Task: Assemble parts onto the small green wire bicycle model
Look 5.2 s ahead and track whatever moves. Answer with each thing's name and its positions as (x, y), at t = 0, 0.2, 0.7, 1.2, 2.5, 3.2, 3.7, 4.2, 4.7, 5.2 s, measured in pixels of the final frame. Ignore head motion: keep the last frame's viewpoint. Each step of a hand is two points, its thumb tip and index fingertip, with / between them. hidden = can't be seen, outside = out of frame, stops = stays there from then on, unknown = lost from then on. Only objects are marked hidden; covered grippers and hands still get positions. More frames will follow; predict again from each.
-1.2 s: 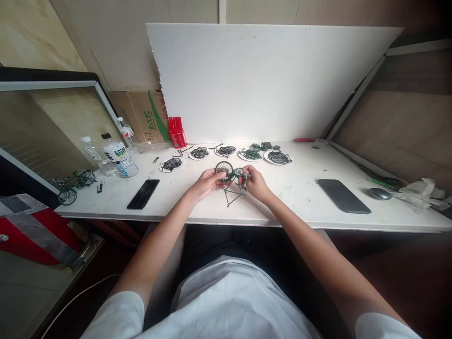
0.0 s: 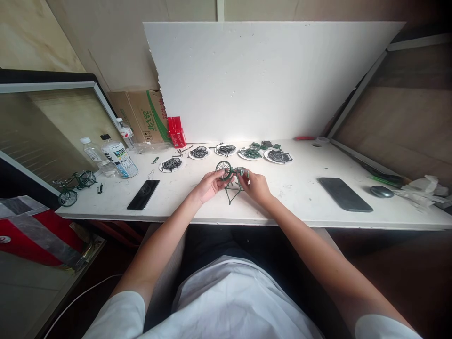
left hand: (225, 172)/(229, 172) (226, 173)/(230, 172) (227, 170)/(228, 170) (236, 174)/(235, 169) (239, 176)/(234, 168) (237, 175)/(230, 169) (234, 177)/(230, 168) (230, 179)/(227, 175) stops
right hand: (239, 175)/(239, 177) (240, 177)/(237, 175) (249, 162)/(249, 165) (236, 172)/(235, 172) (238, 170)/(237, 172) (235, 173)/(233, 172) (236, 174)/(234, 172) (233, 179)/(232, 178) (232, 181)/(233, 181) (234, 178)/(235, 182)

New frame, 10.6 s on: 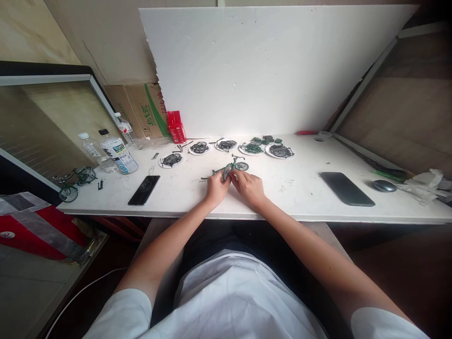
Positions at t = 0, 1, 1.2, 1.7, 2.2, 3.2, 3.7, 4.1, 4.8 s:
left hand: (231, 176)/(229, 180) (231, 173)/(230, 171) (233, 172)/(233, 161) (235, 171)/(233, 177) (235, 171)/(229, 182) (235, 171)/(235, 176) (235, 171)/(237, 173) (232, 174)/(231, 160) (231, 173)/(231, 163)
right hand: (233, 176)/(232, 175) (236, 172)/(233, 169) (238, 169)/(235, 167) (241, 168)/(238, 166) (240, 171)/(236, 171) (238, 169)/(238, 170) (235, 169)/(238, 171) (236, 165)/(240, 173) (236, 170)/(235, 170)

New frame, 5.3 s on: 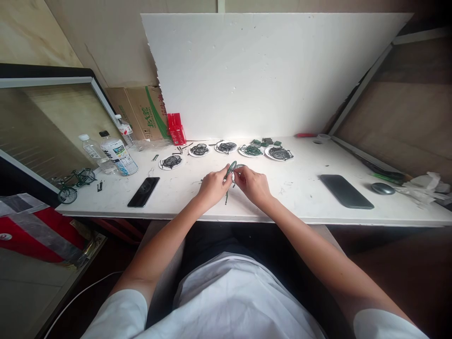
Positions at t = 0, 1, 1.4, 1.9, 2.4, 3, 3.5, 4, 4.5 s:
left hand: (230, 175)/(230, 166) (231, 175)/(233, 170) (232, 174)/(231, 181) (231, 175)/(233, 174) (229, 176)/(231, 168) (230, 176)/(233, 171) (231, 176)/(234, 170) (231, 176)/(230, 164) (229, 176)/(229, 162)

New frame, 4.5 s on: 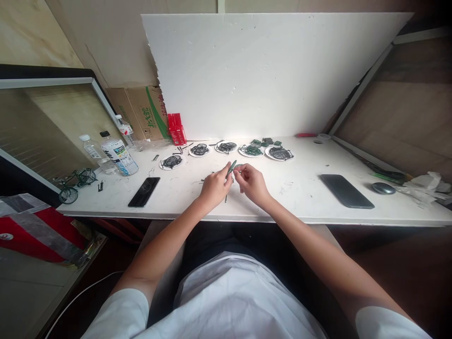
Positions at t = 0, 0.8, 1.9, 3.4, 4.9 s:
left hand: (230, 176)/(229, 162) (230, 175)/(234, 170) (232, 175)/(234, 165) (231, 176)/(232, 164) (158, 187)/(153, 181)

